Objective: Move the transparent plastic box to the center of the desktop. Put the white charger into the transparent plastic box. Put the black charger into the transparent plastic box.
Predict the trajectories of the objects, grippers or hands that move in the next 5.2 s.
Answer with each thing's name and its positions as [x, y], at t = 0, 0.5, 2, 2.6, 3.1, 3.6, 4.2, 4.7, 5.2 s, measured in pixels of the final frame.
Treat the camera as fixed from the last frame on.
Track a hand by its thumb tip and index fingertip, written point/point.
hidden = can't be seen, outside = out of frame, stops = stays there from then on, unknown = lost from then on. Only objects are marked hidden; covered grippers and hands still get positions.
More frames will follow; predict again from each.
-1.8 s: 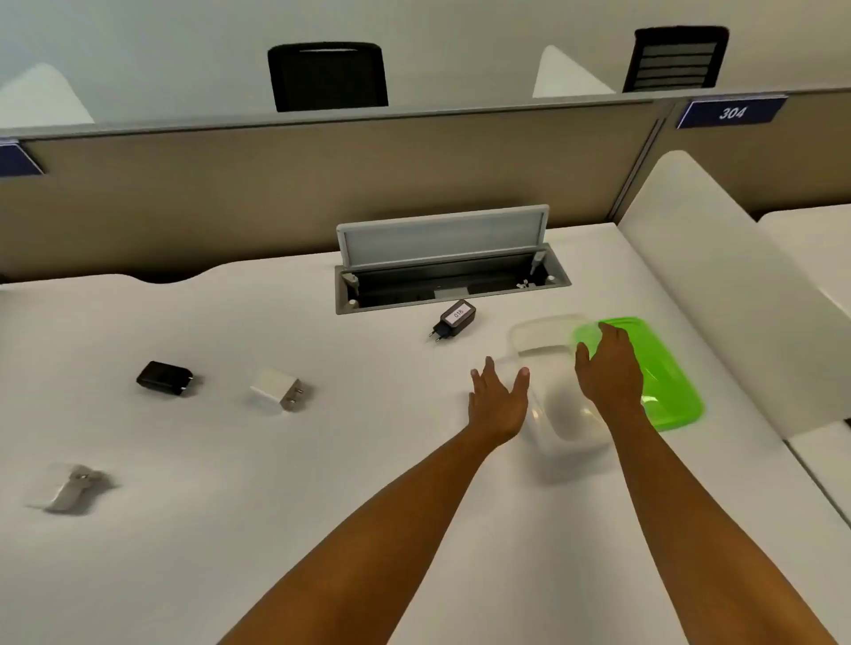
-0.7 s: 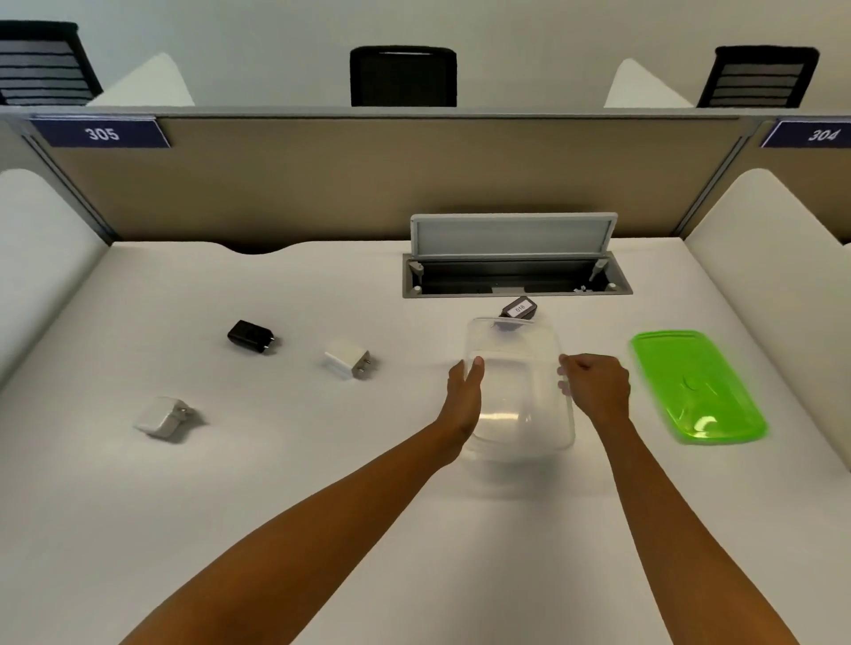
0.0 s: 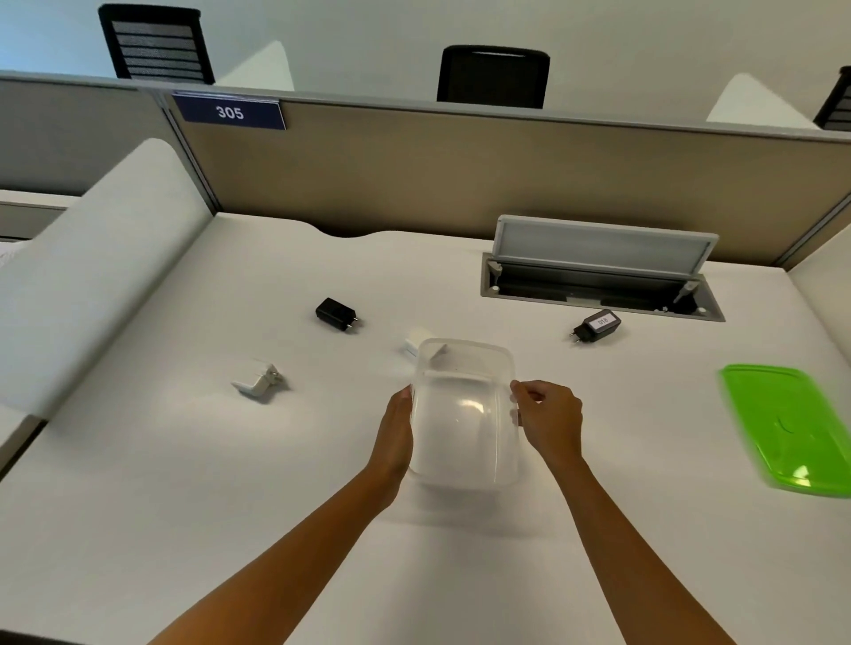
transparent plastic box: [463, 414] [460, 412] [451, 384] stops
white rectangular charger: [422, 346] [422, 346] [458, 374] [446, 422] [449, 431] stops
black charger with white label: [597, 326] [597, 326] [597, 326] [597, 326] [597, 326] [597, 326] [592, 346] [525, 342] [440, 391]
left hand: [419, 389]/[433, 415] [410, 388]/[416, 383] [400, 377]/[410, 374] [400, 370]/[408, 367] [389, 371]/[400, 372] [375, 409]/[368, 380] stops
right hand: [517, 383]/[511, 394] [513, 367]/[524, 371] [447, 371]/[454, 352] [458, 441]/[447, 407] [463, 409]/[451, 389] [565, 339]/[572, 320] [598, 353]/[605, 329] [502, 352]/[520, 341] [438, 396]/[447, 380]

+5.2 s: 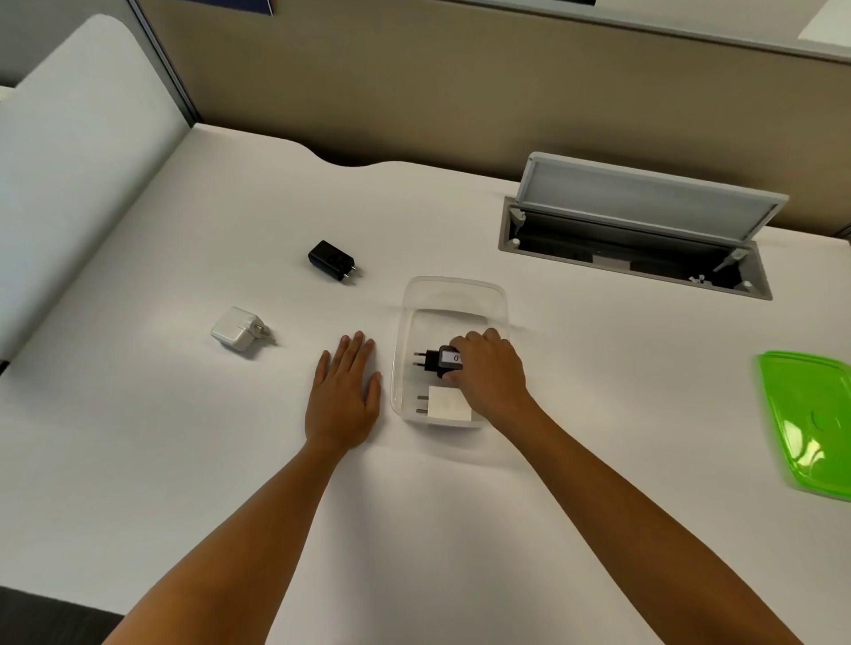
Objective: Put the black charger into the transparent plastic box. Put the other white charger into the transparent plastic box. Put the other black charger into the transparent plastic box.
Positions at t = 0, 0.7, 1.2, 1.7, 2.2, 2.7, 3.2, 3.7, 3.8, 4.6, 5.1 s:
black charger with white label: [445, 360] [457, 378] stops
white square charger: [239, 328] [239, 328] [239, 328] [257, 330] [309, 344] [425, 306] [474, 347] stops
plain black charger: [332, 261] [332, 261] [332, 261] [332, 261] [332, 261] [332, 261] [332, 261] [332, 261] [332, 261] [350, 265] [447, 278]
left hand: [373, 374]/[366, 340] [373, 375]/[367, 341] [358, 370]/[344, 334] [260, 355]/[251, 322] [328, 361]/[292, 344] [442, 323]/[423, 288] [475, 367]/[475, 326] [477, 325]/[484, 313] [470, 313]/[481, 304] [341, 276]/[349, 251] [449, 295]/[452, 259]
right hand: [443, 366]/[454, 348] [510, 349]/[512, 301] [539, 337]/[540, 320] [529, 390]/[540, 365] [531, 390]/[540, 366] [536, 386]/[545, 363] [537, 383]/[547, 361] [534, 380]/[546, 351] [533, 377]/[545, 345] stops

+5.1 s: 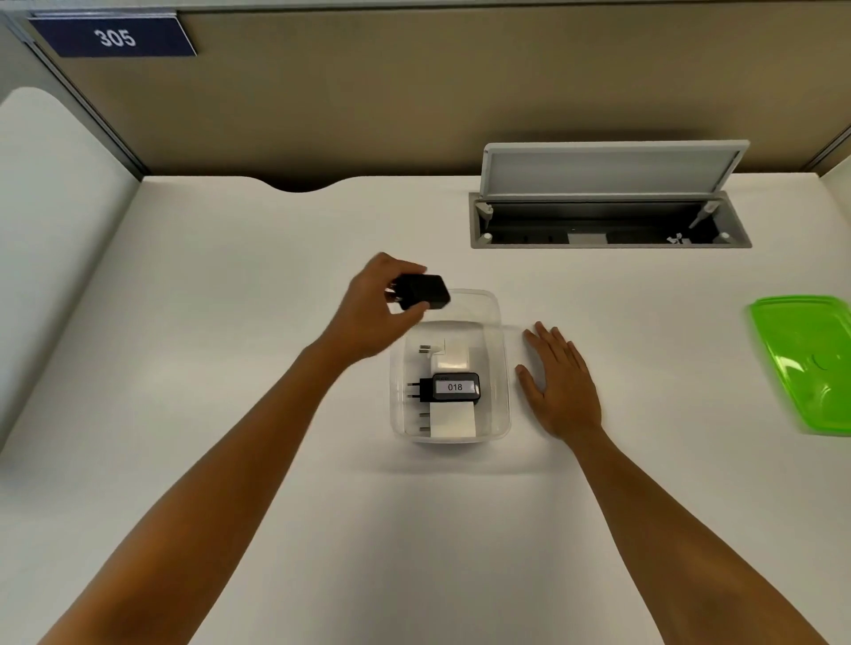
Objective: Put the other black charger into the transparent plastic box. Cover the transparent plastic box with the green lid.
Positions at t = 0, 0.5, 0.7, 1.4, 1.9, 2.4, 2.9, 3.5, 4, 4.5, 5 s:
plain black charger: [420, 291] [456, 325] [454, 326] [461, 328] [449, 328] stops
green plastic lid: [811, 363] [811, 363] [811, 363] [811, 363] [811, 363] [798, 371] [660, 316] [581, 376] [581, 370] [582, 322] [513, 314]
left hand: [425, 308]/[422, 271] [450, 334]/[455, 312] [440, 334]/[445, 310] [448, 335]/[461, 323] [522, 325]/[538, 317] [516, 333]/[534, 325] [437, 345]/[438, 309] [407, 355]/[392, 322] [385, 351]/[388, 340] [384, 350]/[391, 345] [386, 347]/[396, 352]
right hand: [523, 366]/[531, 331] [523, 366]/[532, 331] [523, 365]/[532, 331] [533, 373]/[547, 337] [722, 384]/[759, 354] [739, 381]/[730, 377] [654, 331]/[658, 318] [589, 340]/[590, 322] [515, 363]/[542, 360] [561, 316]/[574, 317] [570, 327]/[575, 312]

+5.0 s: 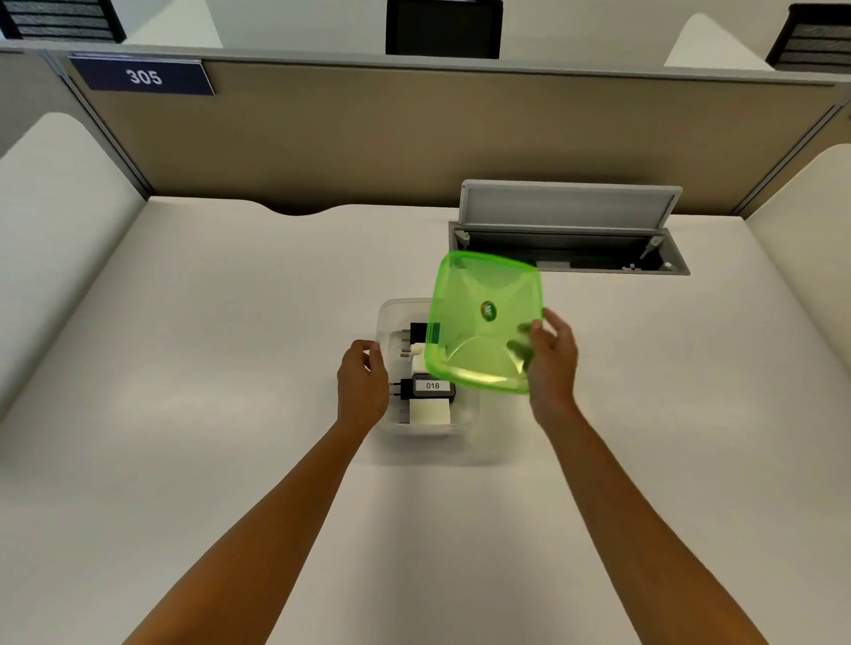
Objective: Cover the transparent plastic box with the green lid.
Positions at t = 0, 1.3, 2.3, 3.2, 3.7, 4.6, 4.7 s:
transparent plastic box: [425, 371] [425, 371] [425, 371] [449, 367] stops
green plastic lid: [485, 322] [428, 362] [429, 363] [448, 354] stops
left hand: [372, 346]/[380, 352] [373, 355]/[375, 393] [381, 298]/[383, 332] [360, 366]/[365, 402] [392, 298]/[376, 330] [384, 308]/[373, 341] [377, 319]/[378, 348]
right hand: [532, 330]/[537, 318] [482, 359]/[477, 375] [462, 291]/[474, 321] [509, 318]/[514, 339] [510, 311]/[514, 344] [509, 312]/[512, 343] [511, 320]/[512, 342]

